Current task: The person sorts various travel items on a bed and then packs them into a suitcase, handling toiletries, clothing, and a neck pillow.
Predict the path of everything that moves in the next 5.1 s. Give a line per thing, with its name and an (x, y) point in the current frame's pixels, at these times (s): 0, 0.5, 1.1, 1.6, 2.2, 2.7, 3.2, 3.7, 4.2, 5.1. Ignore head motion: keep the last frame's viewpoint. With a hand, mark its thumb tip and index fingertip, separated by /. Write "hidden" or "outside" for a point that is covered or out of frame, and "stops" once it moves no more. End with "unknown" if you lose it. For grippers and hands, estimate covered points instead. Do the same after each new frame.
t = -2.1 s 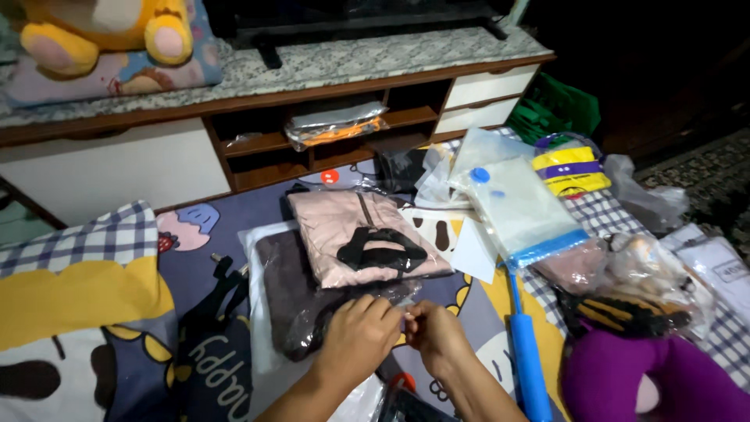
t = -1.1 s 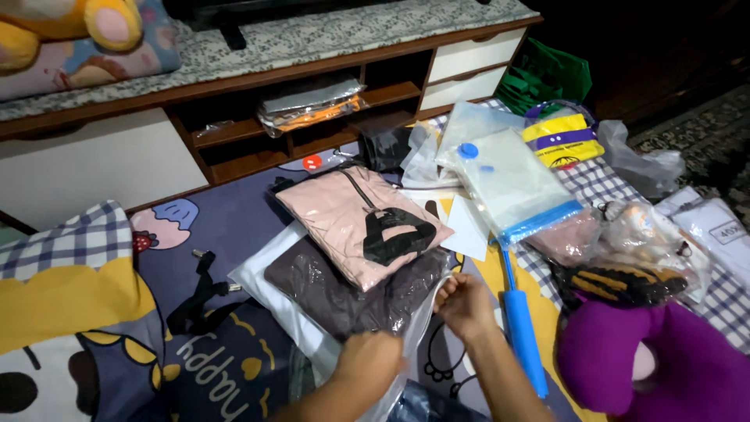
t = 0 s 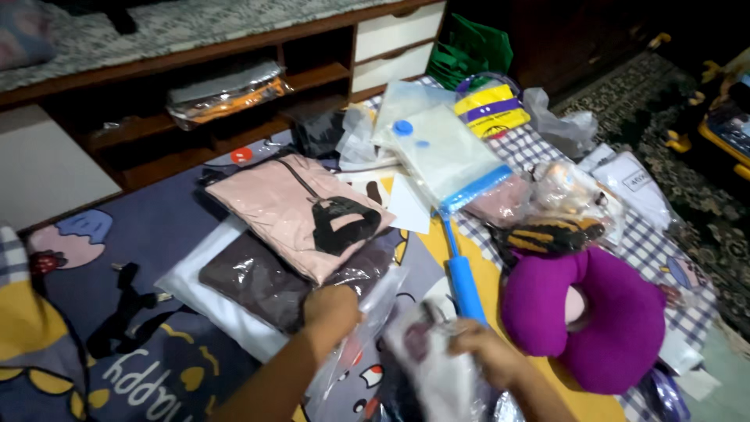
large translucent zip bag of folded clothes: (275, 295) (288, 298) (277, 297) (268, 296) (253, 298) (258, 305) (282, 307) (289, 308) (296, 306) (318, 286)
white and black garment in plastic wrap: (436, 358) (396, 357) (361, 351) (351, 338) (329, 349) hidden hidden hidden hidden hidden
blue hand pump: (463, 281) (463, 281) (463, 281) (463, 281) (463, 281) (463, 281) (463, 281) (463, 281) (463, 281) (438, 286)
left hand: (363, 317)/(347, 307) (352, 303)/(342, 301) (353, 302)/(343, 301) (354, 308)/(342, 306) (349, 306)/(339, 303) (362, 317)/(350, 319) (319, 398)/(332, 405) (326, 406)/(336, 407) (336, 411)/(342, 414) (394, 321)/(384, 287)
right hand: (449, 349)/(444, 336) (419, 317)/(413, 309) (371, 292)/(367, 279) (349, 298)/(340, 290) (346, 299)/(348, 291) (347, 330)/(348, 325) (332, 391)/(333, 402) (332, 407)/(333, 407) (392, 311)/(394, 317) (424, 268)/(422, 265)

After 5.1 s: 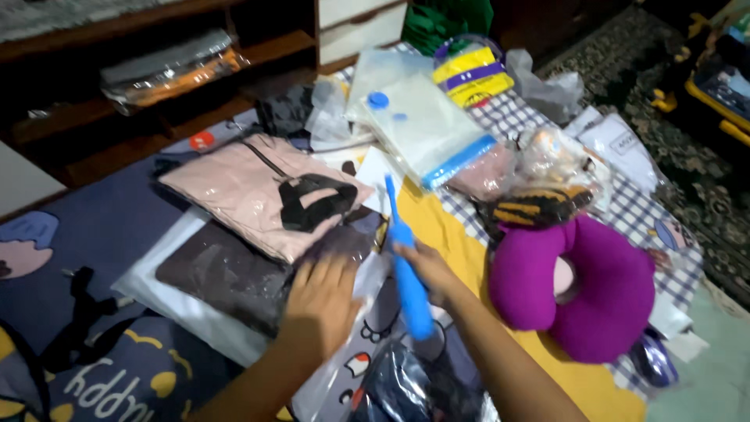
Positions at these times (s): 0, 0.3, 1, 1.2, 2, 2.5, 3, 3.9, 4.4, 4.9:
large translucent zip bag of folded clothes: (240, 291) (136, 195) stops
blue hand pump: (407, 270) (383, 255) (410, 185) stops
navy garment in clear plastic: (410, 384) (410, 384) (442, 326) (442, 276) (322, 277) (318, 258) (325, 250) (301, 184) stops
clear plastic bag with blue pump inside: (493, 401) (493, 401) (493, 401) (493, 401) (495, 415) (443, 204) (382, 163) (371, 104) stops
left hand: (364, 308)/(352, 272) (346, 327)/(359, 265) (339, 336)/(352, 277) (342, 299)/(349, 268) (308, 258)/(276, 222) (361, 275)/(352, 227) (348, 280)/(334, 221) (354, 244)/(298, 124) (458, 232)/(396, 150) (730, 108)/outside
right hand: (400, 248)/(399, 244) (396, 263)/(410, 261) (480, 317)/(469, 291) (490, 278)/(481, 277) outside/(494, 384) (477, 206)/(477, 191) (362, 233)/(367, 193) (410, 243)/(441, 177) (559, 219)/(559, 156) outside/(688, 95)

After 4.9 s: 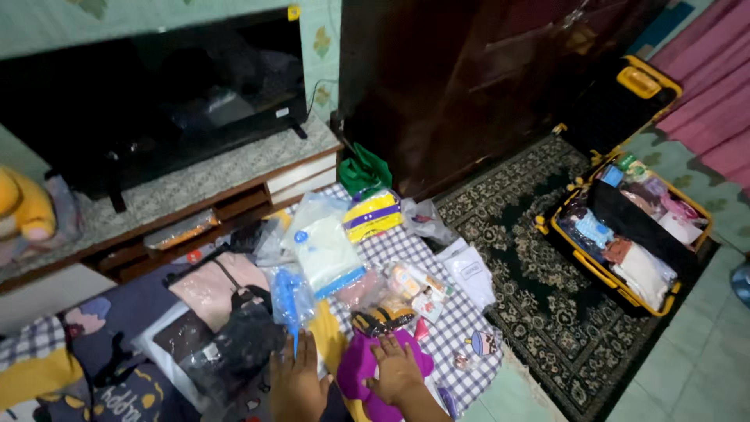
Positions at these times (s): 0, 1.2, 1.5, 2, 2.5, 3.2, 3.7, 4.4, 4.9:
orange and black knit scarf in plastic: (382, 319) (382, 319) (382, 319) (382, 319) (382, 319) (366, 338) (249, 364) (275, 382) (275, 382)
left hand: (330, 376)/(308, 329) outside outside/(375, 412) (394, 419)/(357, 384) (381, 386)/(350, 357) (355, 375)/(332, 374) (253, 386)/(255, 381) (356, 375)/(340, 383) (388, 354)/(365, 348)
right hand: (365, 382)/(375, 342) outside/(450, 409) outside/(447, 394) (437, 413)/(430, 365) (408, 373)/(403, 337) (392, 345)/(379, 329) (338, 375)/(325, 360) (422, 303)/(424, 271) (414, 302)/(425, 283)

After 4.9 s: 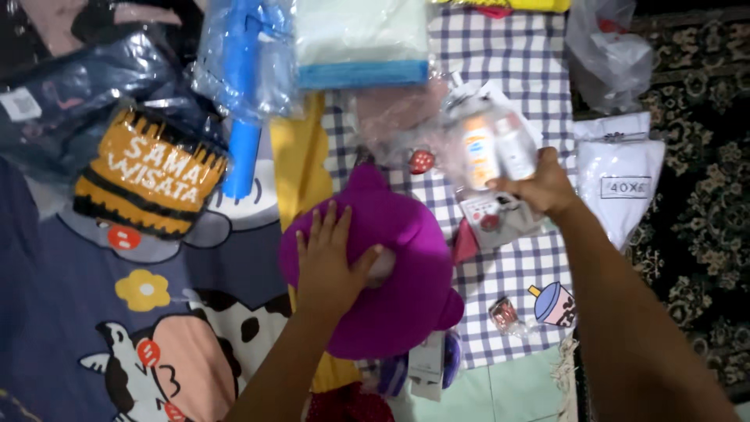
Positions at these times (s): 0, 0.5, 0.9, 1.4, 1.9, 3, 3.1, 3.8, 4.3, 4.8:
purple neck pillow: (370, 267) (377, 273) (365, 301) hidden hidden hidden hidden (324, 331) outside outside
clear pouch of toiletries: (495, 158) (492, 178) (550, 271) outside outside outside outside outside outside outside
left hand: (381, 249)/(346, 207) (374, 276)/(356, 240) (432, 343)/(410, 299) outside/(426, 398) outside outside outside outside/(227, 392) outside outside/(181, 383)
right hand: (491, 179)/(533, 155) (484, 216)/(521, 195) (543, 320)/(590, 280) outside unknown

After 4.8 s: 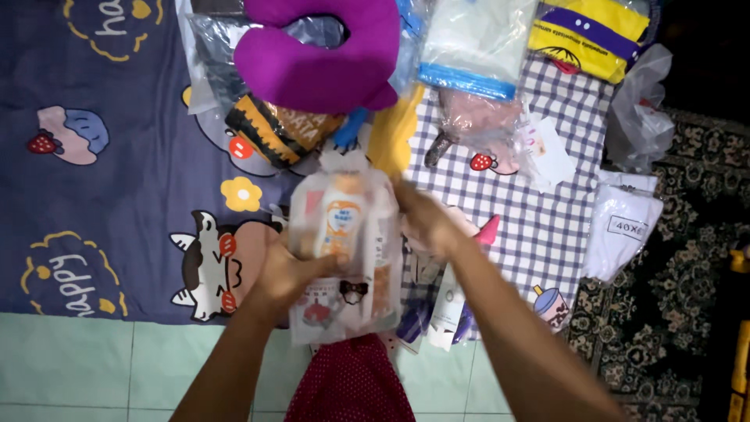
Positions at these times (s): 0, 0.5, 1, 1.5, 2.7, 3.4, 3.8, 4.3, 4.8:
clear pouch of toiletries: (345, 252) (335, 292) (348, 256) (344, 240) (347, 270) (355, 171) (342, 160) stops
pale pink bra: (455, 225) (433, 213) (425, 218) (434, 158) (405, 132) stops
white razor box: (448, 305) (448, 305) (448, 305) (448, 305) (448, 250) (441, 207) (400, 234) (382, 245) (378, 257)
purple items in clear wrappers: (434, 321) (434, 321) (434, 321) (434, 321) (434, 321) (434, 321) (434, 321) (440, 307) (432, 267)
left hand: (341, 264)/(341, 236) (330, 294)/(324, 274) (345, 262)/(335, 243) (344, 247)/(332, 225) (346, 276)/(340, 258) (360, 181)/(345, 152) (393, 227)/(378, 216) (387, 243)/(378, 239) (381, 253)/(379, 252)
right hand: (402, 185)/(383, 193) (431, 238)/(448, 219) (427, 231)/(448, 201) (436, 166)/(454, 148) (439, 256)/(457, 251) (451, 212)/(445, 205) (390, 245)/(415, 226) (415, 314)/(472, 295) (419, 269)/(440, 258)

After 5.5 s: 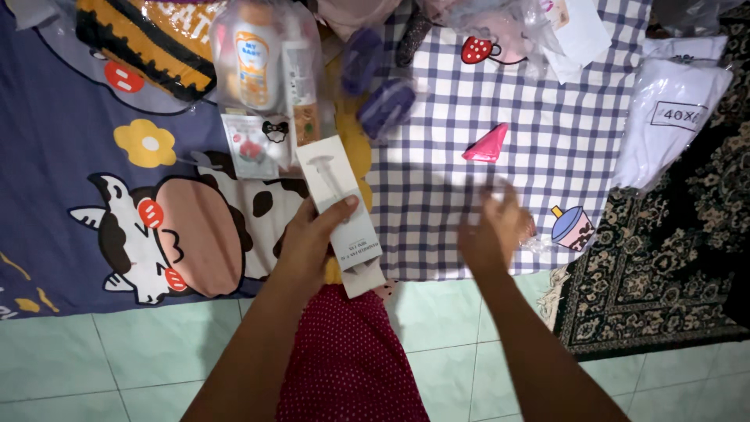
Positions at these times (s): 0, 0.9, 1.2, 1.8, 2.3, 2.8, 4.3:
white razor box: (339, 205) (283, 212) (197, 361) (142, 392) (132, 281) (154, 228) (68, 19)
left hand: (350, 203)/(342, 193) (305, 188)/(335, 200) (266, 196)/(327, 224) (261, 221)/(307, 229) (244, 203)/(296, 207) (282, 181)/(362, 194) (105, 89)/(71, 97)
right hand: (468, 218)/(485, 186) (350, 264)/(350, 200) (344, 333)/(346, 228) (287, 378)/(311, 275) (315, 294)/(329, 241) (318, 225)/(458, 136) (262, 255)/(285, 216)

